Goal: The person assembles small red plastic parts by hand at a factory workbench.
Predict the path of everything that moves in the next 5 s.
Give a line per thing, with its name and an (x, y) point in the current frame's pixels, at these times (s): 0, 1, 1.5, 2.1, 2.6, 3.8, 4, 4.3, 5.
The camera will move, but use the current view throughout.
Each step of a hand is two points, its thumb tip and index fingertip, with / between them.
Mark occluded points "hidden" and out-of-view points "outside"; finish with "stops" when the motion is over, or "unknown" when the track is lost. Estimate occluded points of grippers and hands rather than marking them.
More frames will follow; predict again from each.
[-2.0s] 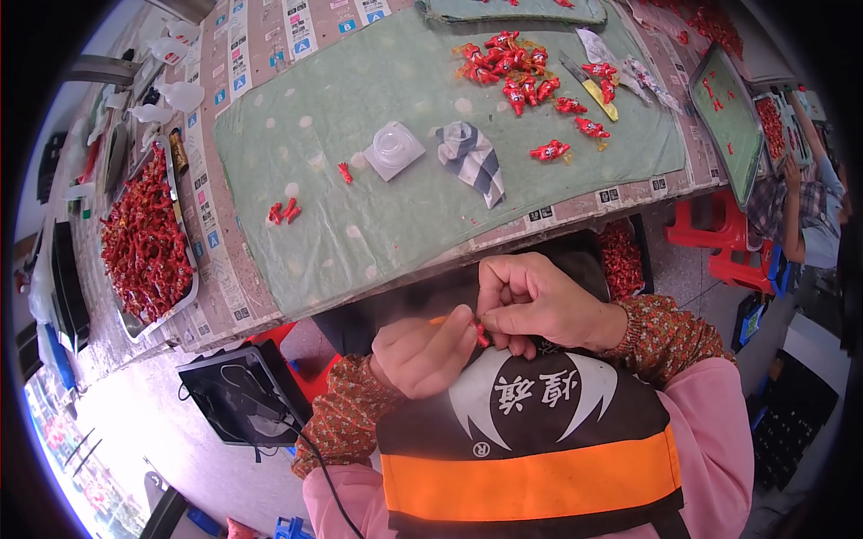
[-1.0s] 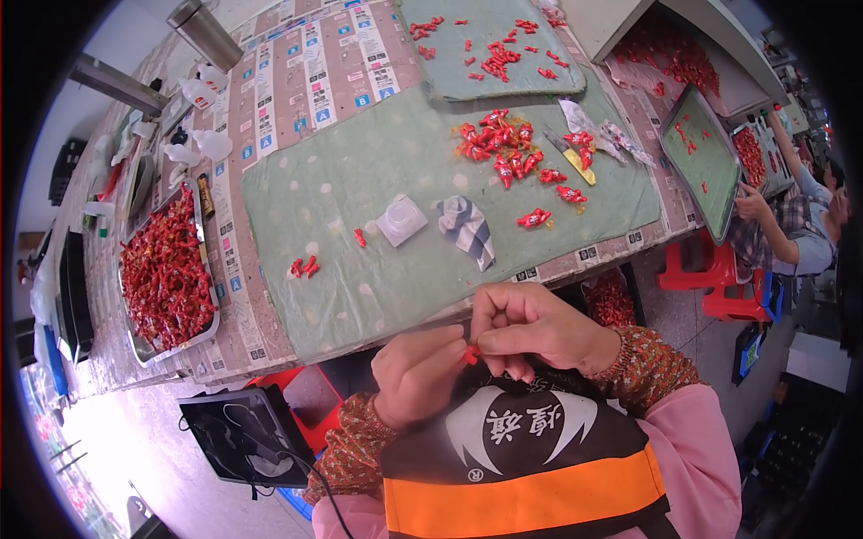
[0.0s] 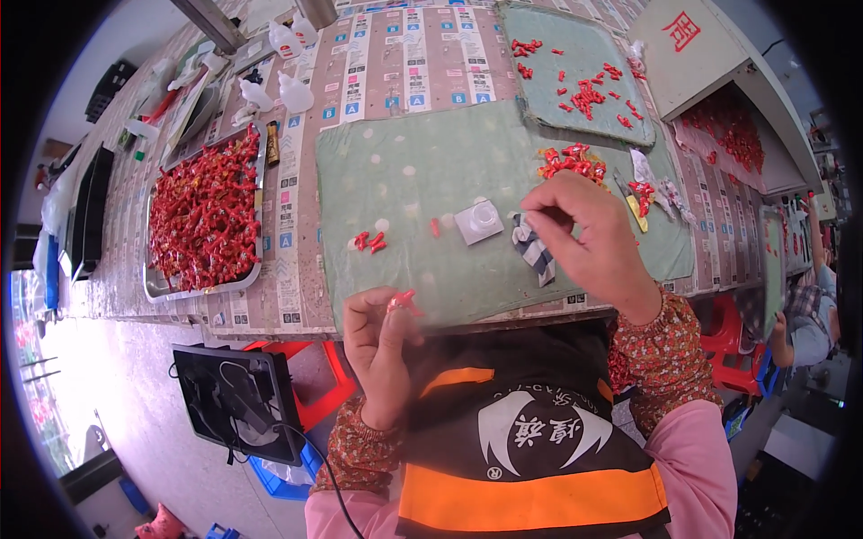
red and gold toy figure: (402, 302) (410, 311) (409, 312) (404, 309) (384, 312) (458, 297) stops
small red plastic limb: (436, 228) hidden hidden hidden hidden (497, 217) (496, 217) (498, 217) (504, 218)
left hand: (394, 308)/(388, 293) (410, 315)/(400, 297) (409, 317)/(399, 301) (402, 313)/(399, 295) (375, 318)/(375, 303) (453, 299)/(456, 283) stops
right hand: (536, 217)/(537, 211) (430, 247)/(425, 240) (440, 253)/(436, 246) (426, 266)/(421, 258) (423, 308)/(425, 290) (513, 220)/(507, 205) (512, 219)/(504, 206) (516, 223)/(502, 207) (514, 220)/(516, 213)

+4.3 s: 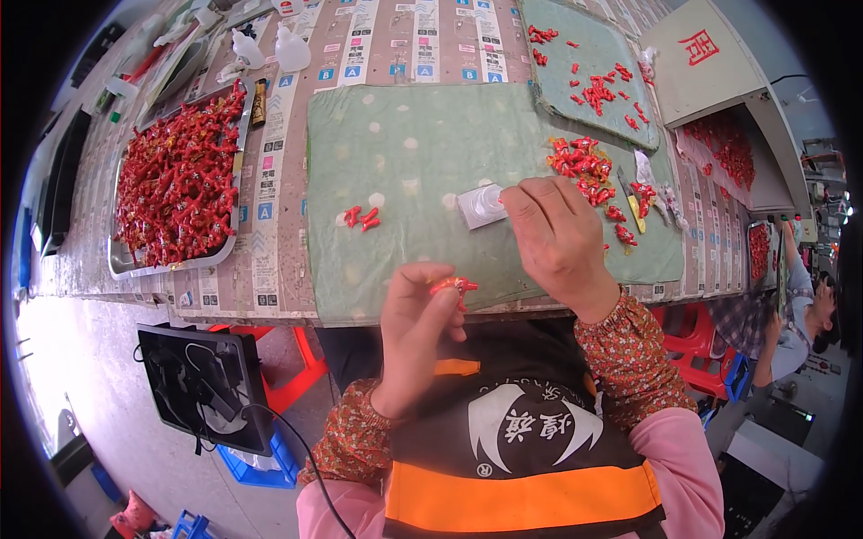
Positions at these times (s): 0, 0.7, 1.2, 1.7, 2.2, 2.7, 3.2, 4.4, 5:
red and gold toy figure: (454, 284) (454, 284) (473, 290) (480, 300) (484, 303) (485, 306) (484, 307) (462, 301) (453, 293)
small red plastic limb: (505, 203) (511, 204) (512, 264) (503, 296) hidden hidden hidden hidden hidden
left hand: (447, 287)/(446, 270) (446, 285)/(449, 269) (466, 287)/(471, 275) (471, 303)/(477, 285) (476, 309)/(478, 289) (479, 310)/(481, 293) (480, 310)/(480, 298) (459, 301)/(457, 299) (450, 296)/(454, 290)
right hand: (524, 211)/(514, 193) (523, 208)/(526, 201) (525, 264)/(521, 261) (520, 295)/(522, 287) (516, 303)/(519, 293) (517, 309)/(520, 300) (514, 312)/(519, 306) (478, 328)/(490, 303) (470, 325)/(481, 299)

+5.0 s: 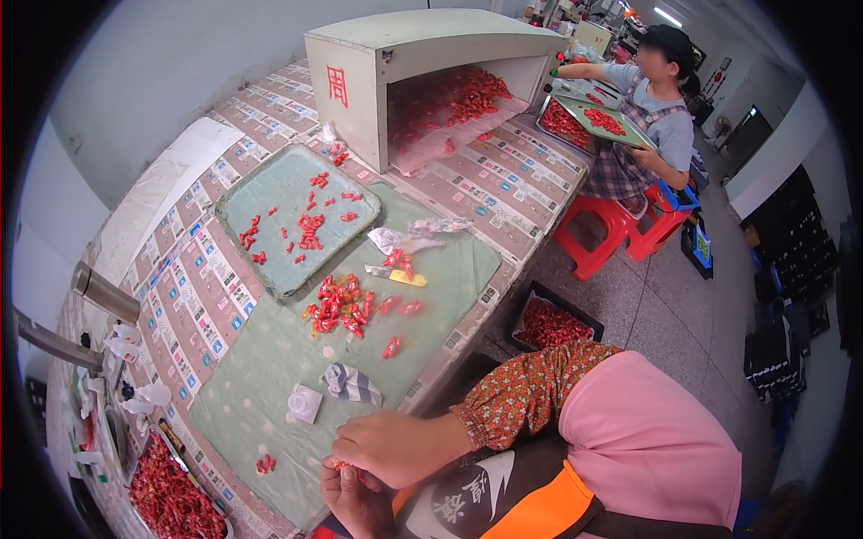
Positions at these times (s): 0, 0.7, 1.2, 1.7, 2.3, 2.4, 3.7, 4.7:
steel tray with green liner: (603, 121) (603, 121) (603, 121) (603, 121) (603, 121) (603, 121) (364, 331) (210, 323)
left hand: (342, 467)/(346, 459) (344, 467)/(347, 460) (344, 466)/(347, 459) (343, 465)/(347, 458) (325, 473)/(328, 464) (322, 473)/(326, 464) (333, 464)/(334, 457) (336, 464)/(337, 457)
right hand: (366, 474)/(353, 457) (368, 475)/(351, 458) (369, 476)/(353, 459) (369, 476)/(352, 458) (512, 301)/(505, 306) (529, 296)/(522, 301) (511, 262)/(497, 261) (333, 232)/(339, 235)

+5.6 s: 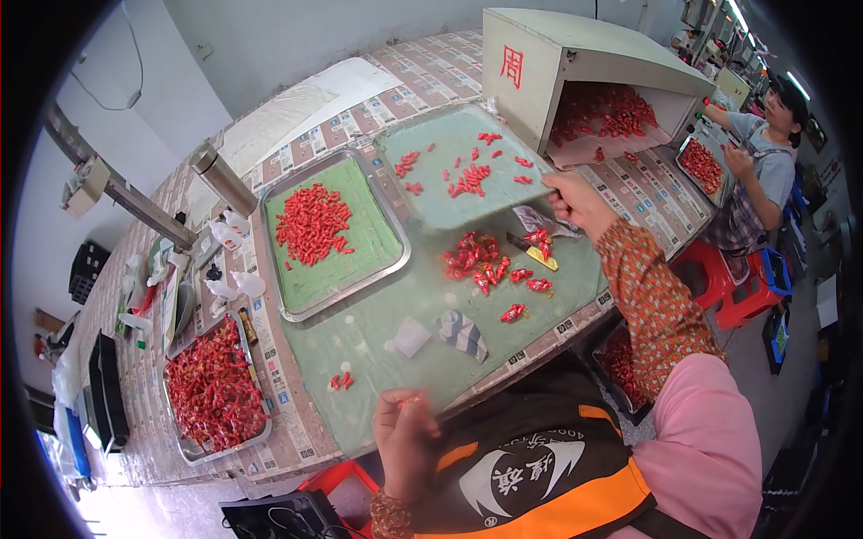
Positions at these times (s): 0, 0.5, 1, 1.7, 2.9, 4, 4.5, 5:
red and gold toy figure: (411, 400) (410, 400) (411, 404) (455, 415) (464, 426) stops
tray covered in pale blue-green cloth: (461, 166) (606, 252) (668, 217) hidden hidden hidden hidden hidden
left hand: (410, 400)/(414, 395) (403, 403)/(406, 396) (400, 405)/(404, 399) (446, 417)/(450, 406) (461, 429)/(464, 419) stops
right hand: (544, 178)/(551, 185) (686, 288)/(682, 300) (706, 278)/(702, 284) (523, 371)/(515, 361) (482, 417)/(477, 412) stops

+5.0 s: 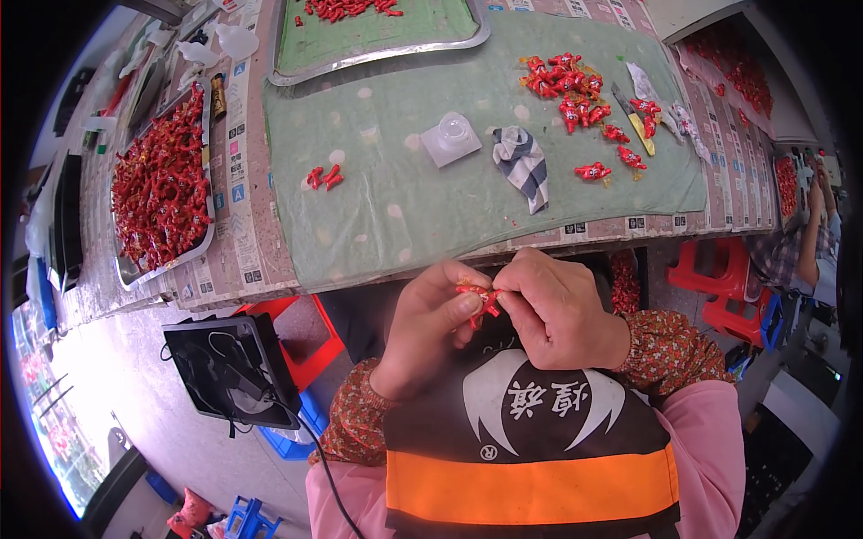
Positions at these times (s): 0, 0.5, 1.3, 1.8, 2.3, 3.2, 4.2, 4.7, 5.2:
red and gold toy figure: (481, 296) (480, 295) (459, 280) (443, 251) hidden hidden hidden hidden hidden
tray covered in pale blue-green cloth: hidden hidden (762, 176) (762, 176) (762, 176) (743, 171) (674, 128) outside outside
left hand: (475, 297)/(480, 285) (474, 295)/(478, 284) (447, 303)/(458, 303) (430, 267)/(418, 260) (145, 212)/(144, 213) (187, 243)/(178, 229) (253, 228)/(256, 221) (269, 231)/(273, 225) (261, 237)/(270, 230)

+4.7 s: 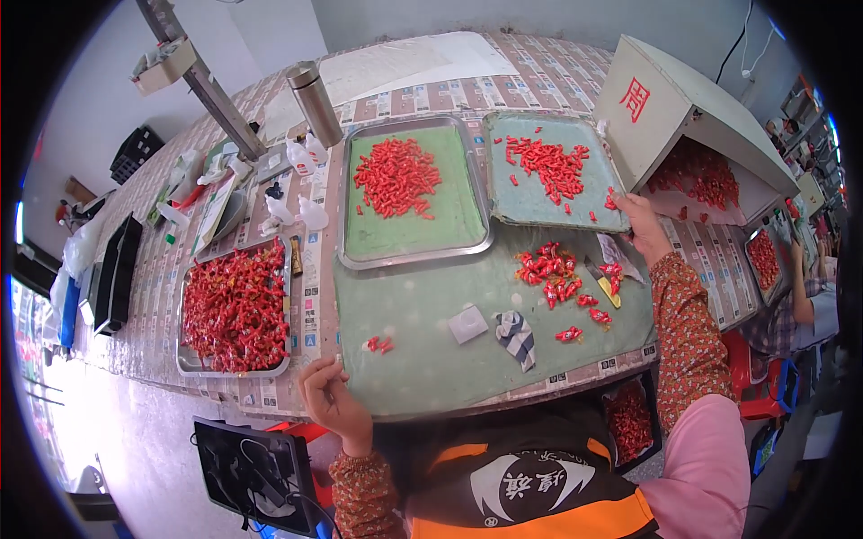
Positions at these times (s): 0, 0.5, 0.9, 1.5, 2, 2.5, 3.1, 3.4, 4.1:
red and gold toy figure: hidden hidden hidden hidden (550, 278) (493, 379) (449, 379) (456, 377) (459, 377)
left hand: (332, 373)/(337, 369) (324, 375)/(333, 372) (321, 373)/(328, 367) (399, 400)/(395, 389) (470, 397)/(470, 381) (492, 382)/(493, 368) (447, 384)/(454, 377) (456, 383)/(456, 362) (458, 387)/(456, 366)
right hand: (615, 194)/(610, 202) (604, 187)/(602, 197) (605, 187)/(617, 189) (560, 270)/(558, 259) (558, 287)/(563, 273) (513, 388)/(514, 374) (595, 208)/(598, 206) (586, 208)/(590, 208) (570, 216)/(575, 215)

